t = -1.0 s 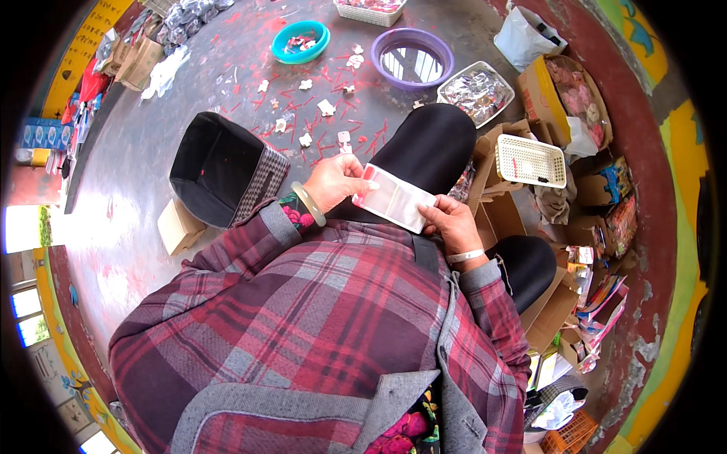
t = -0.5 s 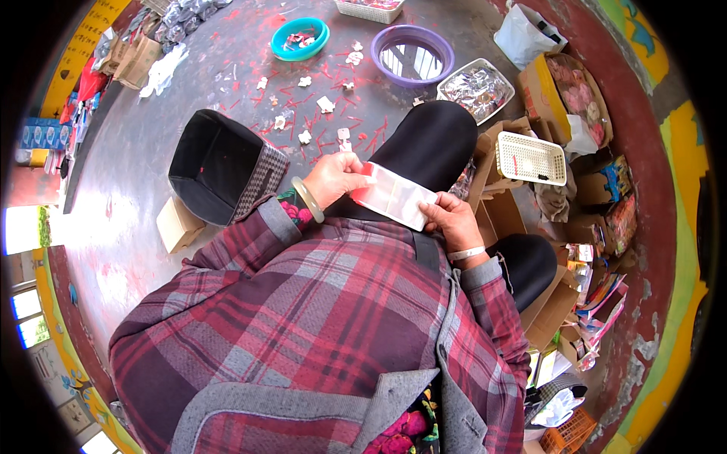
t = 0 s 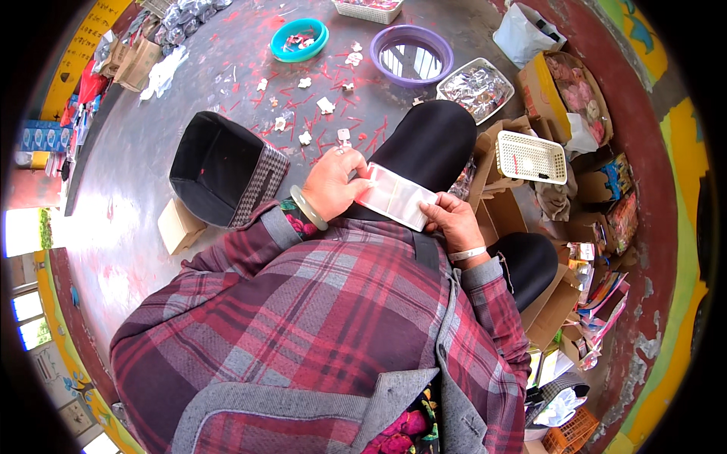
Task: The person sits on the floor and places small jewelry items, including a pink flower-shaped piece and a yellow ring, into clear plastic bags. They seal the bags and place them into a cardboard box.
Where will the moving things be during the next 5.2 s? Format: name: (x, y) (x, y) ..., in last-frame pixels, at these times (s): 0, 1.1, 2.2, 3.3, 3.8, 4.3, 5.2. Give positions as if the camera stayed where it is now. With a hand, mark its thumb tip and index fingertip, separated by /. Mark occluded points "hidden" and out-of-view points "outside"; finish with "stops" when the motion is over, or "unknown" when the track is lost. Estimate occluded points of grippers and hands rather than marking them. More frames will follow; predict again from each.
left hand: (366, 183)/(361, 173) (374, 176)/(375, 168) (373, 177)/(379, 169) (377, 185)/(372, 191) (375, 181)/(376, 181) (372, 185)/(373, 189) (331, 161)/(332, 163)

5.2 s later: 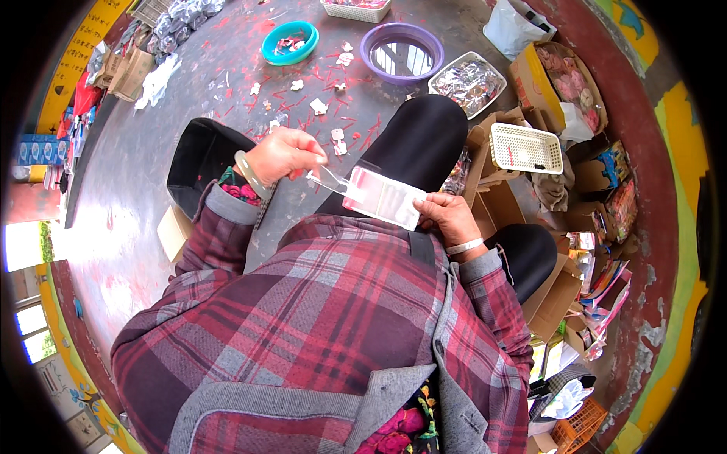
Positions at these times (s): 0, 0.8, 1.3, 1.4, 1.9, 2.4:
single clear plastic bag: (340, 182) (450, 219) (474, 225) (474, 229) (473, 240) (471, 242)
left hand: (323, 159)/(324, 162) (456, 198)/(453, 199) (478, 194)/(476, 201) (477, 197)/(477, 204) (474, 217)/(472, 216) (477, 223)/(471, 219)
right hand: (418, 201)/(415, 206) (486, 208)/(474, 201) (500, 221)/(492, 219) (502, 223)/(492, 221) (499, 227)/(492, 228) (494, 227)/(487, 224)

